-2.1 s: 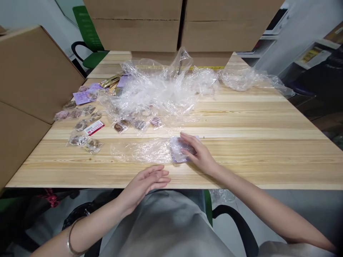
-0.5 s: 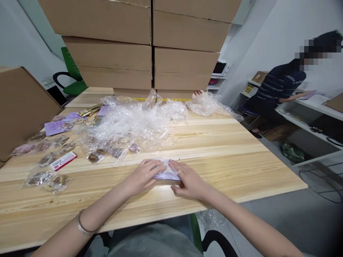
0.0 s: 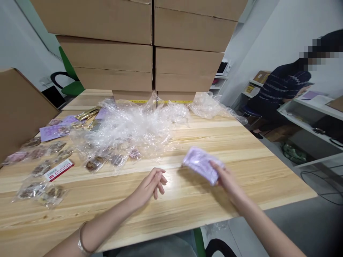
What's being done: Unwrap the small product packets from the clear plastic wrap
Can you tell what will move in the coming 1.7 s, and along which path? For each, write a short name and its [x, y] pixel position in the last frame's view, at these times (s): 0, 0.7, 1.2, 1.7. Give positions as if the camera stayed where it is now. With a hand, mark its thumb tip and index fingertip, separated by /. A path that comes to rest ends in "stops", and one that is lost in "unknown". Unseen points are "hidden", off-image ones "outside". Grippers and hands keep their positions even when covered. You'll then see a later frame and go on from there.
left hand: [162, 173]/[166, 174] [161, 171]/[165, 174] [163, 174]/[167, 178] [157, 169]/[159, 159]
right hand: [210, 162]/[209, 167] [198, 108]/[203, 103] [194, 103]/[195, 103] unknown

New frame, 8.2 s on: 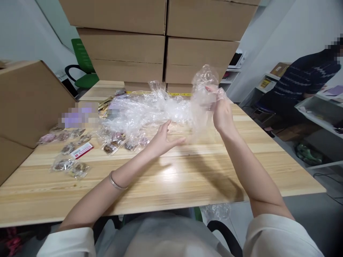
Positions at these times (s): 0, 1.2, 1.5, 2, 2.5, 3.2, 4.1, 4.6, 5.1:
clear plastic wrap sheet: [205, 100] [161, 183] [162, 181] [169, 188] stops
small brown packet: [111, 148] [111, 148] [111, 148] [111, 148] [111, 148] [119, 142] [153, 159] [181, 173] [182, 171]
small dark packet: [130, 146] [130, 146] [130, 146] [130, 146] hidden hidden hidden hidden [170, 173]
left hand: [183, 139]/[171, 120] [128, 211]/[121, 221] [136, 166]/[131, 157] [133, 170]/[125, 184] [95, 153]/[92, 146] [123, 145]/[118, 137] [111, 150]/[110, 140] [174, 175]/[178, 164] [168, 167]/[168, 157]

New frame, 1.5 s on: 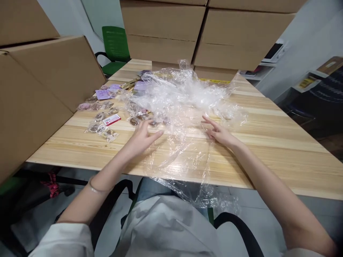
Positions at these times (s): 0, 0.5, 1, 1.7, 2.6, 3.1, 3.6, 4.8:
clear plastic wrap sheet: [185, 153] [190, 161] stops
small brown packet: [135, 121] [135, 121] [135, 121] [144, 116] [177, 132] [208, 146] [210, 143] [214, 142]
small dark packet: [152, 122] [152, 122] hidden hidden hidden hidden [194, 147] [204, 149]
left hand: [162, 133]/[157, 127] [158, 139]/[148, 151] [122, 122]/[119, 117] [147, 119]/[143, 112] [138, 118]/[137, 112] [196, 152]/[201, 143] [191, 143]/[190, 135] [155, 158]/[169, 154]
right hand: [206, 132]/[202, 117] [221, 123]/[224, 113] [188, 134]/[190, 124] [189, 133]/[190, 123] [195, 128]/[192, 123] [202, 150]/[195, 136] [215, 148]/[207, 142] [243, 186]/[234, 162]

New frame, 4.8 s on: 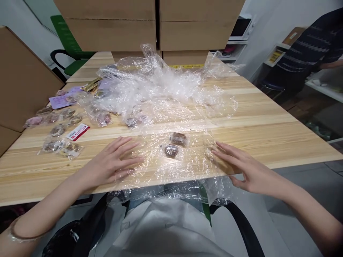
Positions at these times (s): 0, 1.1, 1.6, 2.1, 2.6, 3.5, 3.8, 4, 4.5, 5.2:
clear plastic wrap sheet: [174, 158] [179, 146] [173, 139] [172, 142] [173, 143] [173, 142] [172, 141] [175, 140] [155, 141] [146, 144]
left hand: [129, 167]/[143, 160] [148, 156]/[153, 148] [136, 147]/[144, 144] [134, 142]/[130, 150] [146, 156]/[153, 147] [149, 146]/[154, 147] [149, 140]/[152, 131] [165, 150]/[169, 134] [180, 161]/[179, 143] [145, 160]/[145, 150]
right hand: [225, 174]/[212, 152] [211, 150]/[212, 132] [206, 147]/[196, 140] [202, 133]/[211, 141] [205, 150]/[195, 144] [200, 139]/[195, 138] [196, 131]/[203, 132] [198, 138]/[205, 133] [178, 132]/[176, 127] [163, 145]/[159, 133]

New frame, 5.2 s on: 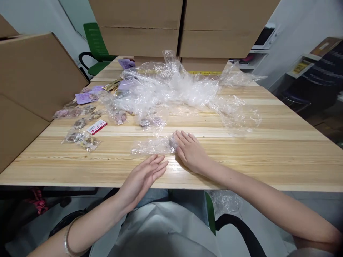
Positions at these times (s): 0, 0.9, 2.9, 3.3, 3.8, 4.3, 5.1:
clear plastic wrap sheet: [158, 146] [181, 139] hidden hidden hidden hidden hidden
clear plastic wrap sheet: [238, 76] [238, 76] [238, 63] [177, 112] [191, 136] [178, 131] [176, 140]
left hand: [158, 161]/[157, 151] [176, 154]/[191, 146] [188, 129]/[187, 136] [171, 118]/[165, 114] [177, 120]/[178, 121] [150, 119]/[148, 126] [146, 119]/[147, 118]
right hand: [175, 148]/[171, 136] [192, 163]/[183, 139] [245, 49]/[239, 53] [176, 138]/[169, 138] [189, 117]/[184, 116] [209, 112]/[209, 114] [214, 123]/[218, 128]

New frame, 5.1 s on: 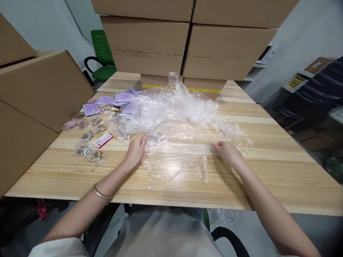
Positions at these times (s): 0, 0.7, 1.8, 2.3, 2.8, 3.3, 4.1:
clear plastic wrap sheet: [177, 157] [168, 158] [168, 158] [168, 158] [179, 160] [177, 151] [180, 154]
pair of clear snack packets: [92, 154] hidden [101, 148] [179, 154] stops
left hand: [151, 138]/[151, 135] [101, 148]/[103, 137] [109, 153]/[106, 145] [173, 163]/[182, 152] [151, 167]/[157, 167] [157, 145]/[150, 153] [157, 156]/[163, 155]
right hand: [212, 142]/[216, 147] [178, 163]/[177, 147] [176, 165]/[179, 144] [215, 169]/[206, 153] [205, 173]/[198, 171] [201, 146]/[202, 152] [206, 159]/[197, 156]

